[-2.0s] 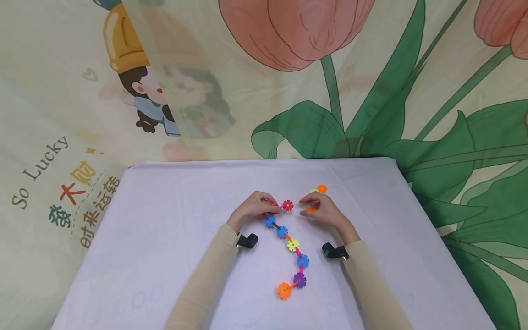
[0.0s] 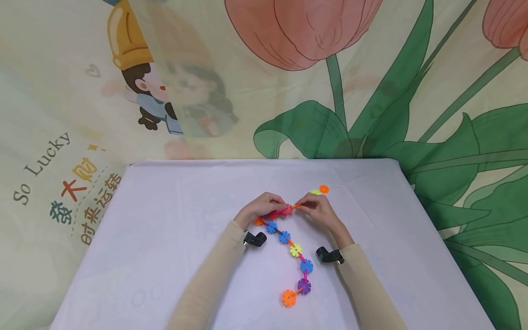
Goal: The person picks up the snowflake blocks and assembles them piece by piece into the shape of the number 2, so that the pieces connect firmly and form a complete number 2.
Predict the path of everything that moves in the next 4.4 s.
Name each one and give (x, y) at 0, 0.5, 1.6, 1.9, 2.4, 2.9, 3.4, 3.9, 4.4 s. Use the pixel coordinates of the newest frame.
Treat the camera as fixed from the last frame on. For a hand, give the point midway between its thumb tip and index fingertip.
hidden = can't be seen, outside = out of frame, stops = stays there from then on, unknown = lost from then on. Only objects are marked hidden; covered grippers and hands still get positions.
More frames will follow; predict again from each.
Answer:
yellow snowflake block: (315, 192) (315, 192) (315, 194) (304, 202) stops
orange snowflake block: (324, 190) (324, 190) (324, 190) (324, 190) (324, 190) (324, 190) (320, 189) (312, 199) (311, 199)
right hand: (296, 208) (294, 209) (314, 195) (305, 199) (302, 201) (303, 198) (320, 190) (311, 200) (310, 200)

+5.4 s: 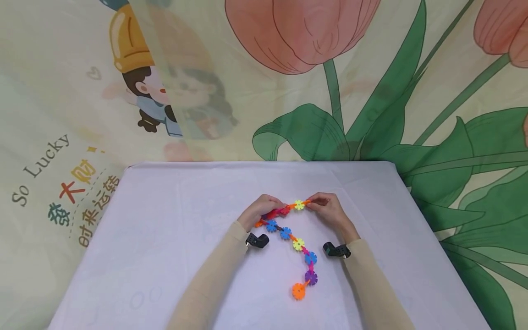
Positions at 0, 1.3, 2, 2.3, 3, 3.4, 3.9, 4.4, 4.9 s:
multicolored snowflake block chain: (285, 234) (286, 235) (286, 231) (287, 229) (294, 215) (297, 209) (289, 206) (280, 211) (278, 208)
orange snowflake block: (291, 207) (291, 206) (288, 205) (288, 207) (300, 216) (306, 224) (304, 229) (298, 228) (295, 227)
yellow snowflake block: (299, 205) (297, 203) (294, 202) (294, 205) (308, 211) (312, 222) (311, 229) (306, 226) (302, 227)
orange snowflake block: (307, 202) (305, 200) (301, 199) (300, 201) (312, 214) (319, 222) (319, 230) (314, 226) (310, 228)
left hand: (284, 208) (283, 207) (280, 208) (279, 209) (284, 216) (285, 227) (280, 228) (275, 233) (268, 224)
right hand: (305, 204) (299, 243) (302, 238) (305, 234) (309, 205) (311, 197) (301, 193) (288, 197) (288, 198)

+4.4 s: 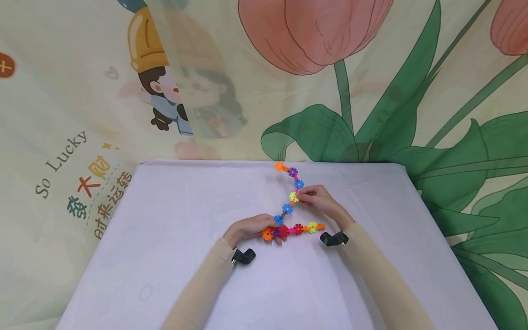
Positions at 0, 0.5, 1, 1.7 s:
left hand: (282, 232) (275, 223) stops
right hand: (296, 196) (295, 198) (294, 197) (299, 213)

